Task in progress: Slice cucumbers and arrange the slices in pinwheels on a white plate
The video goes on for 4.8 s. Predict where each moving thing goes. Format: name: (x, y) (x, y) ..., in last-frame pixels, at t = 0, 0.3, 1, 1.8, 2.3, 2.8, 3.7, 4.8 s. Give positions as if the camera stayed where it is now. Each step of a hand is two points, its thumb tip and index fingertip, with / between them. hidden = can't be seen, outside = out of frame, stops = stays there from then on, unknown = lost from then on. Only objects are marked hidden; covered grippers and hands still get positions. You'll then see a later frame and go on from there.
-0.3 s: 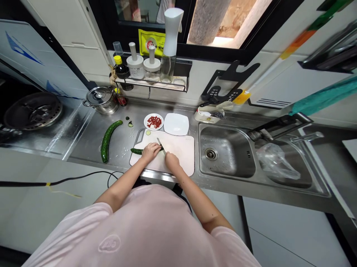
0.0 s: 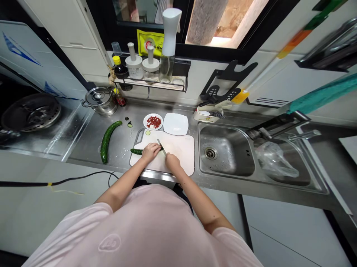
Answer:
kitchen knife: (164, 151) (166, 156) (167, 157) (171, 153) (179, 151) (178, 154) (180, 153) (180, 148)
thin cucumber slice: hidden hidden hidden hidden (171, 146) (168, 149) (151, 134) (151, 133)
left hand: (160, 149)/(162, 147) (160, 149)/(162, 147) (160, 148)/(162, 147) (160, 147)/(162, 147) (156, 139)/(157, 138) (169, 149)/(168, 147) (150, 135)/(150, 134) (156, 141)/(156, 139)
right hand: (170, 158)/(168, 158) (172, 163)/(170, 162) (173, 165)/(171, 164) (175, 160)/(176, 161) (184, 157)/(185, 152) (183, 157)/(183, 152) (186, 159)/(186, 153) (183, 154)/(181, 154)

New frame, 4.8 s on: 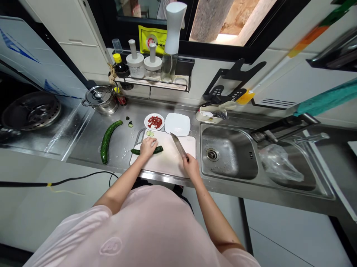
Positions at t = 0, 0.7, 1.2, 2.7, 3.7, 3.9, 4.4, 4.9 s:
kitchen knife: (181, 150) (168, 150) (166, 150) (168, 155) (168, 156) (167, 154) (163, 149) (167, 155)
left hand: (156, 142)/(157, 141) (160, 149)/(162, 148) stops
right hand: (184, 156)/(182, 156) (172, 157)/(172, 157) (171, 158)/(171, 157) (173, 163)/(172, 163) (172, 164)/(171, 163) (172, 162)/(170, 162) (169, 157)/(167, 156) (171, 162)/(170, 162)

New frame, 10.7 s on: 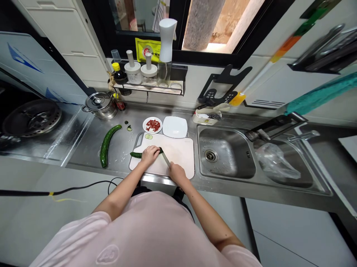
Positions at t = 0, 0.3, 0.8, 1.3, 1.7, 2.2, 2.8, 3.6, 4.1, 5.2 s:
kitchen knife: (167, 160) (170, 158) (175, 157) (176, 158) (179, 157) (179, 157) (179, 157) (179, 157) (179, 156) (171, 152)
thin cucumber slice: hidden hidden (168, 151) (167, 153) (153, 140) stops
left hand: (159, 151)/(160, 150) (158, 150)/(159, 148) (161, 146)/(161, 143) (166, 151)/(166, 150) (153, 141)/(151, 140) (149, 139)/(150, 137) (151, 139)/(152, 138) (150, 140)/(151, 138) (150, 140)/(151, 140) (157, 150)/(157, 149)
right hand: (172, 168)/(171, 167) (175, 164)/(175, 164) (180, 163)/(181, 157) (180, 163)/(181, 157) (185, 164)/(185, 159) (185, 164)/(185, 159) (186, 164)/(185, 159) (185, 164)/(185, 159) (185, 164)/(185, 160) (173, 157)/(173, 159)

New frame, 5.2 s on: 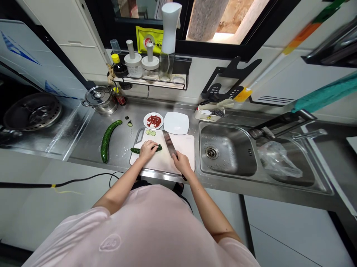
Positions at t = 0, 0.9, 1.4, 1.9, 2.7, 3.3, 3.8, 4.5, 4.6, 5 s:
kitchen knife: (172, 148) (166, 150) (165, 150) (166, 153) (168, 156) (164, 150) (167, 155) (163, 149) (163, 149) (167, 155)
right hand: (173, 154)/(173, 156) (169, 155)/(169, 156) (169, 156)/(169, 156) (171, 160)/(170, 160) (173, 163)/(172, 163) (169, 157)/(168, 157) (172, 163)/(171, 163) (168, 156)/(167, 157) (168, 156)/(167, 156) (172, 162)/(171, 162)

